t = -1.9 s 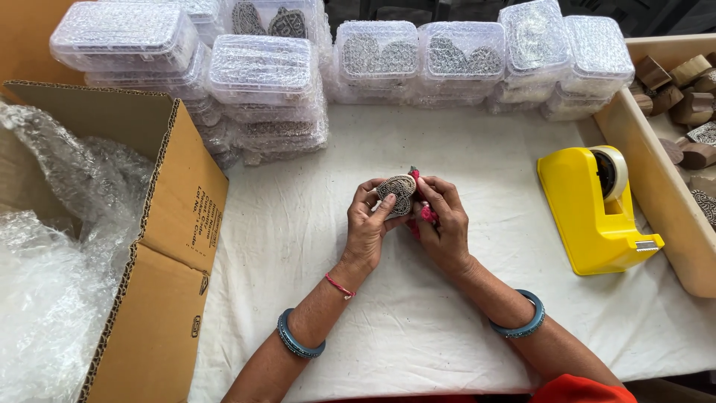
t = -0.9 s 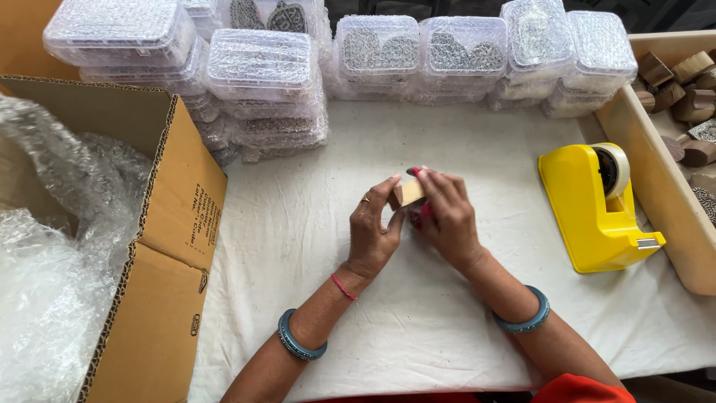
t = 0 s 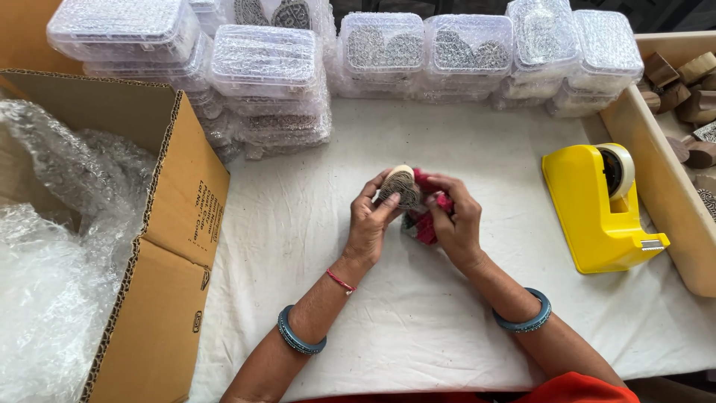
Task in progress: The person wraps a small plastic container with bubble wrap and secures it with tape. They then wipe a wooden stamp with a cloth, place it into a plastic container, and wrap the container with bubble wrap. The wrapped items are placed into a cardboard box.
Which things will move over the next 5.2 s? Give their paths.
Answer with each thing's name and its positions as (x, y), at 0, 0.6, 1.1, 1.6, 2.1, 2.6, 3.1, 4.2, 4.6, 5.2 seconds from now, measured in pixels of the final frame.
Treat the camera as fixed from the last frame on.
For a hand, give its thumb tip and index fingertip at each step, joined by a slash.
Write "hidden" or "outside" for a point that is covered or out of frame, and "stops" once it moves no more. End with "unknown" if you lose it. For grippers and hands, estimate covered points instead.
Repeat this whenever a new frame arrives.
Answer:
heart-shaped carved wooden stamp: (399, 188) (389, 187) (384, 183) (401, 191) (396, 182) (393, 173) (450, 165) (521, 189) stops
red, green and white patterned cloth: (428, 213) (415, 215) (409, 223) (419, 215) (440, 194) (441, 232) (461, 235) (457, 215) (446, 222) (446, 219)
left hand: (397, 196)/(393, 172) (382, 187)/(383, 175) (380, 185)/(368, 172) (381, 185)/(386, 186) (394, 189)/(377, 178) (389, 174)/(371, 157) (447, 165)/(442, 154) (447, 206)/(467, 172) (440, 201)/(451, 176) (441, 197)/(447, 175)
right hand: (432, 197)/(429, 182) (409, 206)/(411, 185) (406, 224)/(399, 205) (399, 211)/(412, 176) (434, 187)/(443, 163) (447, 251)/(437, 240) (465, 259)/(452, 243) (519, 214)/(524, 193) (654, 106)/(647, 88) outside/(694, 107)

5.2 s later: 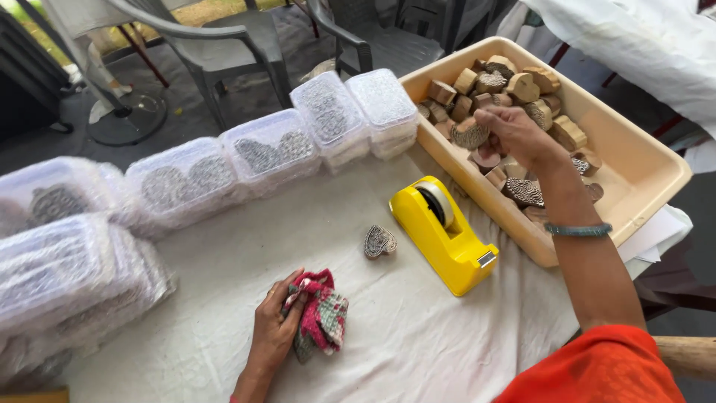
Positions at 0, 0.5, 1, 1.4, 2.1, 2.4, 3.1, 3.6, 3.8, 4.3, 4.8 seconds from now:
paisley-shaped carved wooden stamp: (471, 134) (300, 290) (243, 308) (249, 314) (257, 324) (255, 322) (264, 310) (260, 309) (254, 313) (264, 309) (277, 292)
red, green and white patterned cloth: (318, 312) (304, 327) (291, 299) (244, 325) (248, 315) (294, 304) (286, 280) (273, 313) (287, 313) (278, 307) (301, 280)
left hand: (303, 294)/(300, 268) (276, 308)/(279, 276) (214, 297)/(251, 295) (223, 305)/(258, 291) (230, 309)/(264, 291) (224, 306)/(260, 308) (246, 307)/(272, 311) (239, 306)/(265, 300) (230, 310)/(257, 302) (243, 304)/(262, 297) (260, 305)/(263, 302)
right hand: (478, 113)/(469, 126) (315, 262)/(299, 287) (305, 325)/(298, 301) (250, 345)/(246, 327) (255, 325)/(260, 316) (293, 302)/(291, 291) (290, 279)/(288, 277) (266, 336)/(264, 304) (274, 315)/(279, 306) (269, 338)/(271, 295) (282, 298)/(289, 276)

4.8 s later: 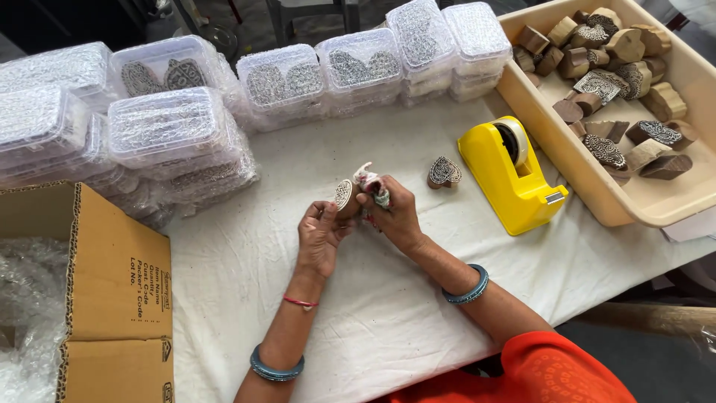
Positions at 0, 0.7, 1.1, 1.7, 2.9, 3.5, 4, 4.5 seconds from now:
paisley-shaped carved wooden stamp: (347, 198) (327, 201) (346, 209) (335, 205) hidden (340, 209) (335, 203) (341, 213)
red, green and white patterned cloth: (373, 188) (339, 233) (353, 197) (356, 214) (344, 213) (366, 226) (377, 189) (363, 202)
left hand: (331, 205)/(333, 205) (316, 204)/(319, 218) (332, 205)/(333, 214) (324, 206)/(333, 194) (365, 238)/(333, 204) (352, 222)/(331, 179) (341, 215)/(320, 182) (346, 222)/(323, 181)
right hand: (355, 201)/(361, 184) (342, 247)/(343, 233) (350, 215)/(355, 185) (352, 216)/(346, 188) (358, 229)/(339, 211) (362, 204)/(353, 204) (380, 185)/(381, 178) (370, 200)/(362, 188)

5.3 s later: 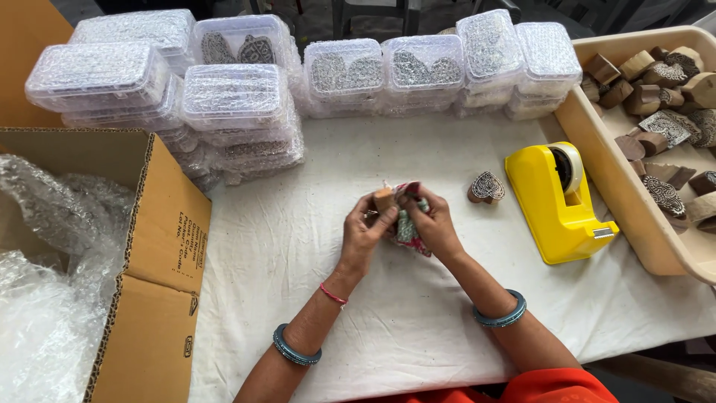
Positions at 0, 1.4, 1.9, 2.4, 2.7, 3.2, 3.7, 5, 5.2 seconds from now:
paisley-shaped carved wooden stamp: (385, 201) (380, 196) (385, 206) (381, 207) (379, 207) (373, 200) (379, 200) (409, 207) (402, 203)
red, green and white patterned cloth: (409, 221) (398, 203) (413, 194) (405, 196) (399, 201) (392, 213) (396, 206) (419, 220) (392, 205)
left hand: (397, 213)/(389, 194) (374, 195)/(383, 189) (368, 193)/(388, 193) (366, 194)/(386, 192) (367, 194)/(388, 191) (350, 187)/(371, 185) (372, 195)/(387, 194) (400, 217)/(402, 186) (381, 201)/(383, 184)
right hand: (403, 200)/(397, 194) (392, 218)/(394, 188) (399, 207)/(405, 191) (402, 209)/(401, 183) (398, 212)/(396, 187) (386, 223)/(382, 197) (398, 215)/(396, 191) (422, 196)/(415, 186) (397, 221)/(390, 196)

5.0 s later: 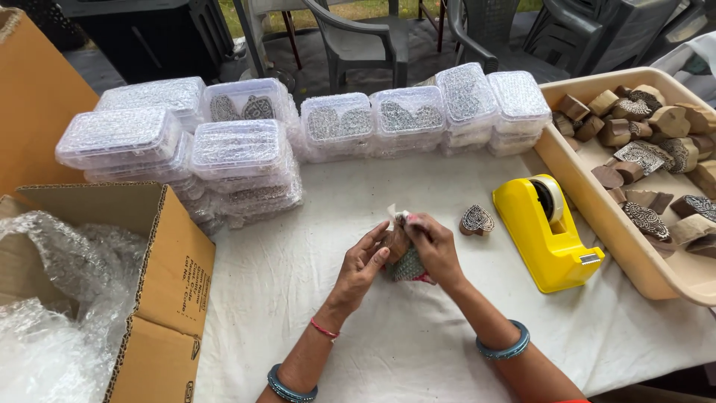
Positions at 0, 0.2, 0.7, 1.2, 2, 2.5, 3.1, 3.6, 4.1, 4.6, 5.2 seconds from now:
paisley-shaped carved wooden stamp: (395, 243) (389, 239) (375, 231) (373, 229) (372, 239) (347, 221) (480, 207) (476, 222) stops
red, green and white patterned cloth: (409, 255) (381, 243) (401, 239) (405, 243) (410, 250) (366, 265) (364, 258) (370, 277) (399, 270) (411, 278) (416, 288)
left hand: (389, 253)/(390, 224) (372, 239)/(374, 223) (358, 234)/(366, 224) (362, 231)/(372, 231) (364, 237)/(370, 220) (359, 220)/(353, 207) (484, 212)/(470, 200) (409, 133)/(395, 143) outside outside outside
right hand: (410, 232)/(404, 223) (387, 257)/(379, 234) (394, 247)/(399, 224) (394, 246)/(400, 226) (395, 251)/(405, 237) (377, 291)/(374, 277) (385, 304)/(385, 286) (382, 306)/(373, 285) (402, 267)/(403, 272) (422, 262)/(416, 265) (427, 273)/(427, 275)

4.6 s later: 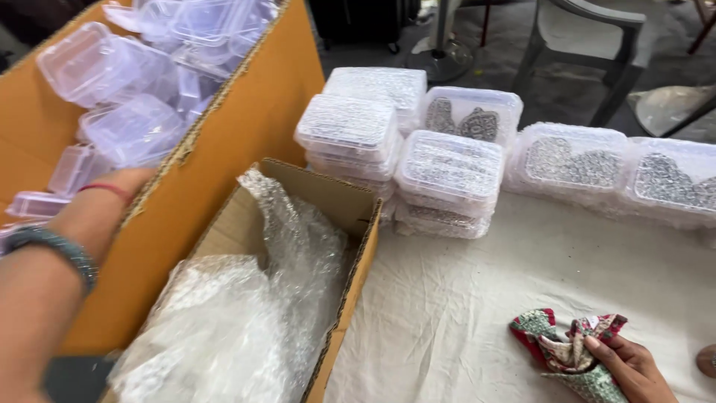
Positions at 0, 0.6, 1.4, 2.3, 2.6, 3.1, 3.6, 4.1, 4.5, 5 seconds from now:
red, green and white patterned cloth: (568, 350) (570, 363) (559, 374) (550, 349) (574, 333) (612, 333) (496, 288) (513, 271) (520, 292) (586, 293)
small clear plastic container with lid: hidden hidden hidden hidden hidden (492, 299) (538, 283) (519, 331) (530, 339) (537, 323)
left hand: (196, 160)/(177, 135) (191, 109)/(193, 118) (201, 110)/(206, 92) unknown
right hand: (593, 342)/(579, 337) (597, 357)/(590, 356) (586, 364)/(580, 367) (569, 339)/(563, 328) (609, 321)/(605, 305) (655, 317)/(655, 302) (497, 315)/(497, 297) (512, 286)/(523, 276) (535, 307)/(542, 289) (591, 301)/(596, 315)

